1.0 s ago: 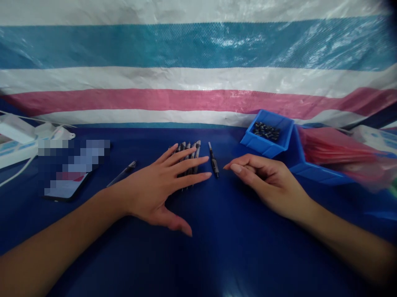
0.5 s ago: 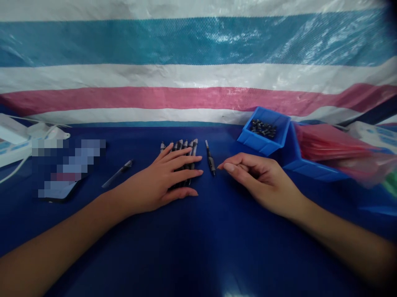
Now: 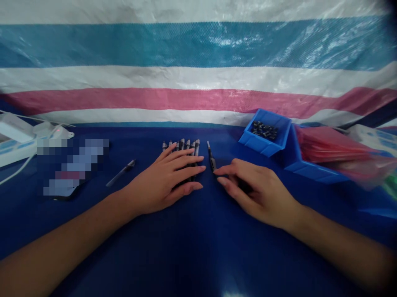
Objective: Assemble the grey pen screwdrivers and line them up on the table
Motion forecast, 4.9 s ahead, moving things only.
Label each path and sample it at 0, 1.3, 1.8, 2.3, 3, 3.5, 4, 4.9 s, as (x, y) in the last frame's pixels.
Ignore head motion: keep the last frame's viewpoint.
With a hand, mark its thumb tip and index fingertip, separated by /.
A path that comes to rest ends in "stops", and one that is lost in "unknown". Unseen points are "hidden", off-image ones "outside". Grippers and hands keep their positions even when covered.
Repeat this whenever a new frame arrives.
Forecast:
clear pen barrel: (121, 173) (121, 173) (131, 167) (140, 161) (160, 136) (173, 143) (160, 133) (179, 152)
grey pen grip with refill: (212, 160) (222, 161) (221, 162) (222, 158) (221, 161) (229, 150) (230, 146) (228, 156)
left hand: (197, 186)/(206, 170) (133, 156)/(107, 164) unknown
right hand: (221, 180)/(215, 176) (220, 175)/(210, 169) (221, 173)/(216, 173) (229, 161)/(223, 162) (230, 163)/(231, 160) (240, 150)/(233, 150) (243, 146)/(239, 150) (236, 155)/(237, 147)

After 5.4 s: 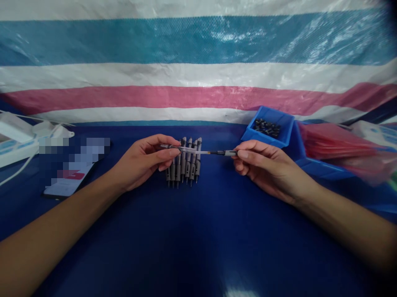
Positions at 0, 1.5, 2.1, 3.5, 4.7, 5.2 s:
clear pen barrel: (179, 148) (189, 171) hidden hidden (194, 167) (197, 155)
grey pen grip with refill: (225, 153) (215, 171) (213, 181) (213, 186) (217, 166) (220, 157)
left hand: (179, 152)/(179, 146) (195, 177)/(208, 168) (193, 184)/(206, 176) (198, 186)/(207, 177) (194, 171)/(198, 163) (186, 158)/(188, 151)
right hand: (238, 152)/(238, 151) (228, 179)/(226, 169) (224, 190)/(220, 173) (224, 192)/(232, 205) (229, 168)/(226, 163) (233, 157)/(228, 158)

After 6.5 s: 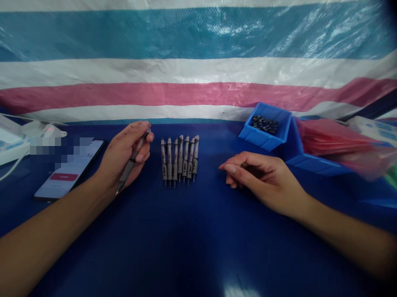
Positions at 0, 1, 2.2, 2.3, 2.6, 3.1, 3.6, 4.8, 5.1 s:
clear pen barrel: (140, 144) (135, 140) (138, 141) (137, 141) (138, 141) (138, 141) (140, 137) stops
grey pen grip with refill: (128, 169) (126, 164) (127, 168) (126, 168) (127, 166) (127, 169) (130, 163) stops
left hand: (146, 126)/(149, 129) (145, 120)/(139, 127) (142, 121)/(146, 126) (141, 121)/(145, 125) (143, 120)/(144, 121) (144, 118)/(147, 127) (145, 122)/(148, 119) (147, 118)/(148, 121) (151, 124)/(150, 118)

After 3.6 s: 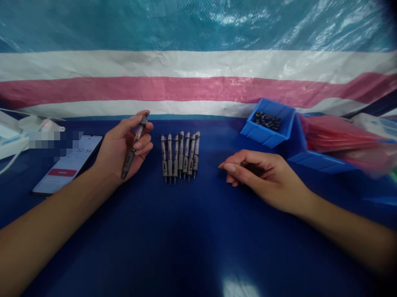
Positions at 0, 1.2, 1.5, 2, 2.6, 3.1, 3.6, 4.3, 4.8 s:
clear pen barrel: (140, 132) (141, 132) (143, 132) (141, 134) (138, 138) (138, 139) (137, 140) (141, 132) (144, 130)
grey pen grip with refill: (130, 158) (129, 159) (130, 157) (128, 160) (127, 166) (127, 166) (126, 167) (134, 157) (136, 157)
left hand: (144, 117)/(148, 114) (147, 113)/(148, 116) (151, 119)/(150, 113) (145, 121)/(152, 115) (146, 121)/(146, 120) (145, 118)/(145, 122) (145, 118)/(142, 126) (146, 115)/(148, 110) (147, 121)/(150, 111)

